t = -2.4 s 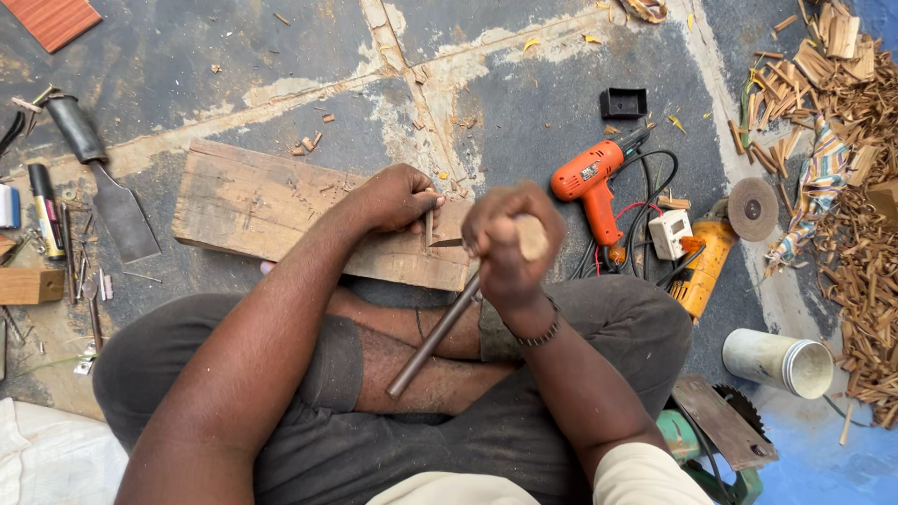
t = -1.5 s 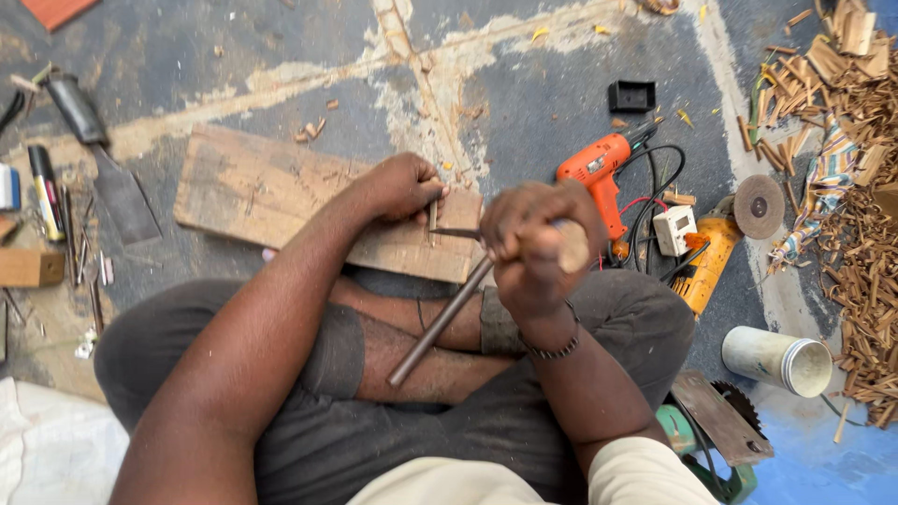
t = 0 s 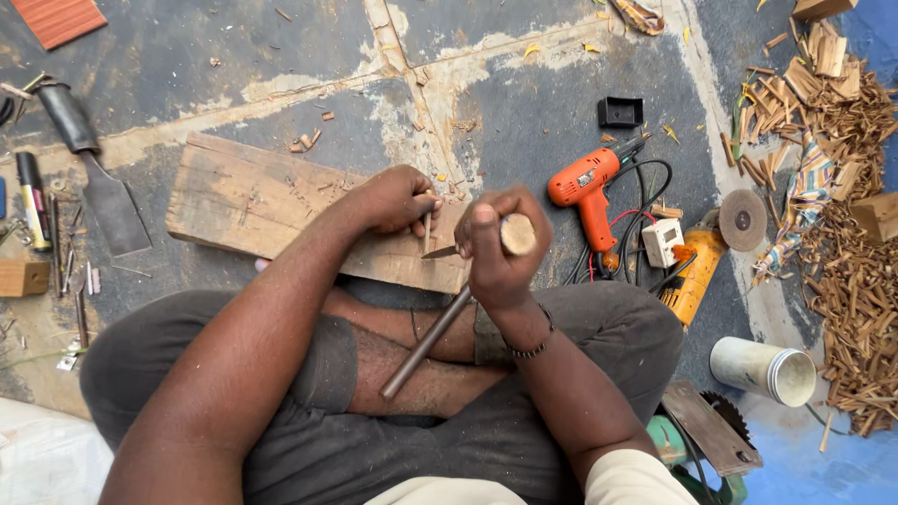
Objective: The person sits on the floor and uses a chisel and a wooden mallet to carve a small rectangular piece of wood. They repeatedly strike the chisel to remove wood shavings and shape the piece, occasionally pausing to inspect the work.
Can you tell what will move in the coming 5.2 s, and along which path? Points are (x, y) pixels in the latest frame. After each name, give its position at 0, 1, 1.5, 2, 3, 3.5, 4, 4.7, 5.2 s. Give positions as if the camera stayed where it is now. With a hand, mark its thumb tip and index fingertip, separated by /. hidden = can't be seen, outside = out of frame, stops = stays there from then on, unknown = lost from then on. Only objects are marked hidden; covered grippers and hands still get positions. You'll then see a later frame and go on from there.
narrow chisel with wooden handle: (474, 244) (495, 246) (474, 245) (488, 240) (506, 261) (478, 245) (490, 245) (482, 247) (489, 243)
right hand: (481, 203)/(490, 223) (518, 223)/(528, 229) (481, 199)/(492, 216) (496, 202)/(506, 217) (535, 255)/(542, 258) (486, 197)/(494, 214) (505, 214)/(512, 232) (488, 210)/(498, 225) (507, 209)/(515, 222)

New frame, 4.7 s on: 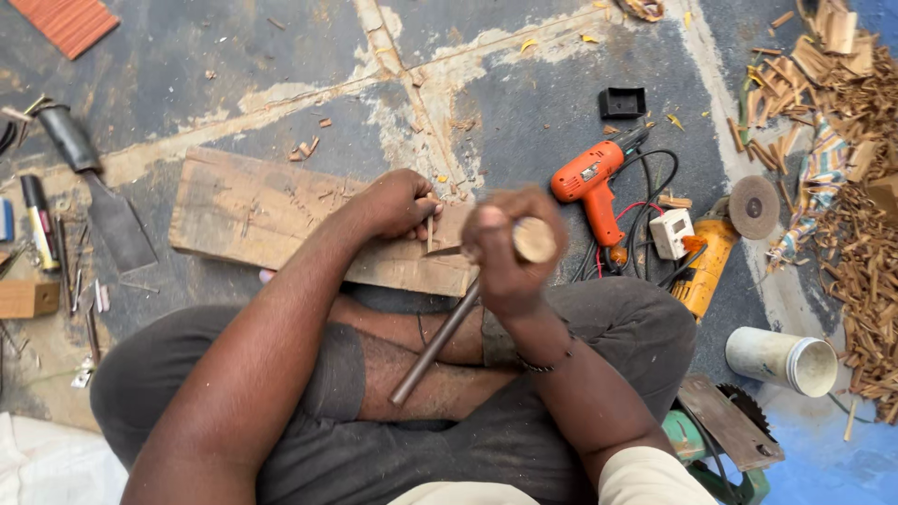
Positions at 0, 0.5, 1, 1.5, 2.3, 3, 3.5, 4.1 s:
right hand: (488, 209)/(498, 223) (507, 208)/(515, 220) (483, 193)/(495, 206) (489, 192)/(497, 202) (517, 208)/(527, 223) (478, 190)/(496, 209) (494, 200)/(499, 208) (474, 192)/(491, 212)

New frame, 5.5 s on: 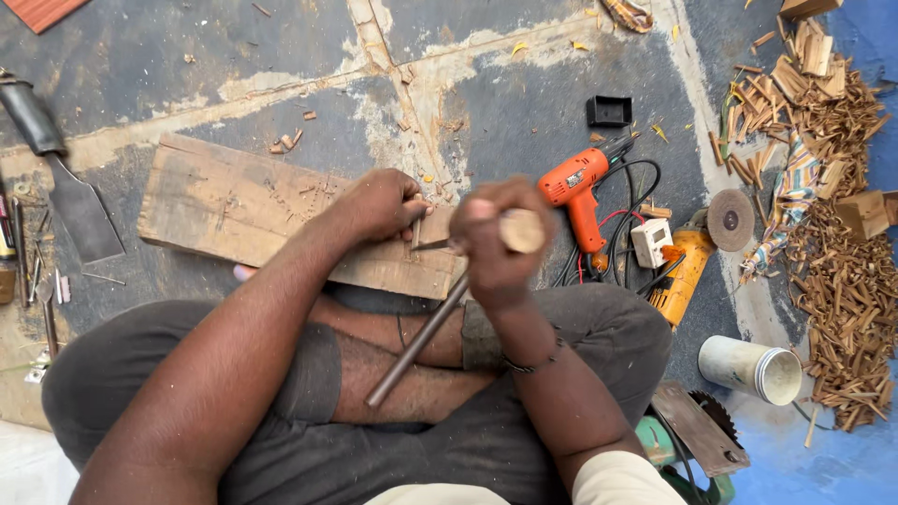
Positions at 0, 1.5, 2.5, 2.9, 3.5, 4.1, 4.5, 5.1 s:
narrow chisel with wooden handle: (470, 240) (462, 228) (459, 229) (470, 222) (467, 224) (449, 229) (457, 230) (471, 227)
left hand: (428, 209)/(413, 224) (425, 204)/(412, 211) (423, 206)/(410, 217) (420, 205)/(407, 215) stops
right hand: (478, 201)/(488, 218) (474, 178)/(486, 200) (469, 179)/(481, 203) (491, 183)/(498, 204) (484, 186)/(492, 203) (460, 190)/(469, 210) (469, 188)/(477, 209) (482, 194)/(492, 213)

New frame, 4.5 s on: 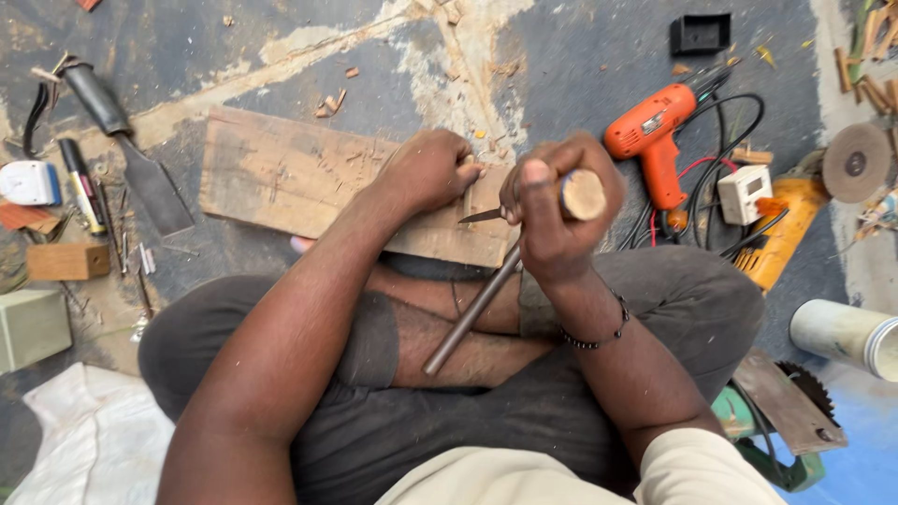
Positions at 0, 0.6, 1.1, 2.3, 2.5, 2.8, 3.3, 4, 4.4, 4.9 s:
narrow chisel with wooden handle: (523, 209) (540, 204) (530, 205) (533, 197) (541, 202) (552, 200) (541, 198) (530, 205) (543, 202) (542, 207)
small rectangular wood piece: (469, 192) (467, 189) (466, 195) (463, 185) (484, 193) (488, 191) (481, 195) (475, 199) (473, 183) (476, 189)
left hand: (480, 168)/(461, 168) (475, 173)/(465, 173) (476, 173)/(464, 174) (480, 172)/(474, 168) (497, 176)/(490, 172) (505, 176)/(497, 173) (480, 173)/(489, 170) (484, 194)/(492, 182) (486, 190)/(485, 182) (482, 187)/(472, 178)
right hand: (538, 159)/(547, 182) (553, 166)/(566, 186) (541, 157)/(546, 181) (544, 155)/(554, 173) (551, 152)/(564, 166) (569, 153)/(576, 172) (545, 152)/(557, 173) (535, 156)/(542, 181) (548, 155)/(557, 179) (550, 161)/(562, 183)

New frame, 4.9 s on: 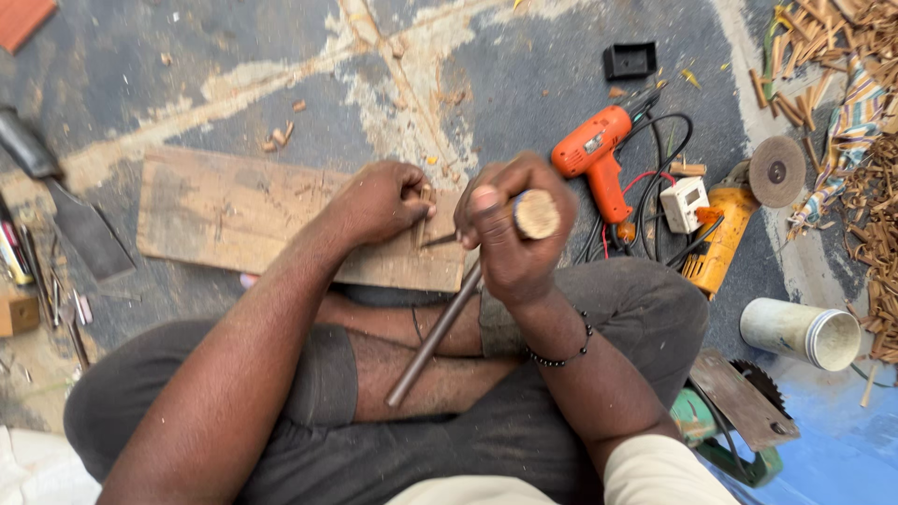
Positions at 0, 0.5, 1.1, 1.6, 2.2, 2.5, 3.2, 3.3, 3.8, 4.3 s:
right hand: (485, 185)/(499, 206) (482, 181)/(491, 202) (480, 175)/(493, 196) (466, 189)/(478, 210) (475, 179)/(484, 204) (470, 184)/(481, 205) (498, 184)/(508, 207) (490, 182)/(499, 201) (502, 184)/(508, 201) (478, 168)/(491, 189)

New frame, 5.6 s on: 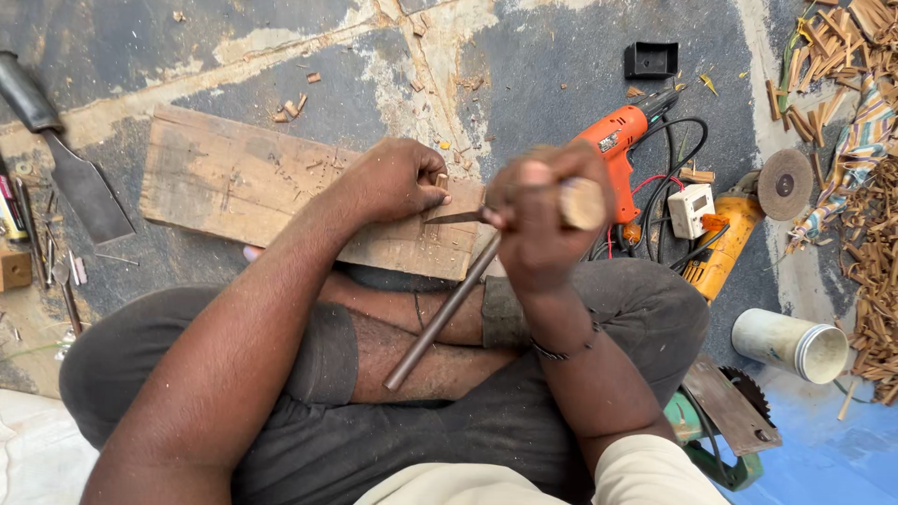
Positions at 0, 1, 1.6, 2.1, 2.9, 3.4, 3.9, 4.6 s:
narrow chisel with wooden handle: (504, 213) (486, 214) (489, 222) (485, 218) (508, 214) (502, 219) (487, 219) (505, 215)

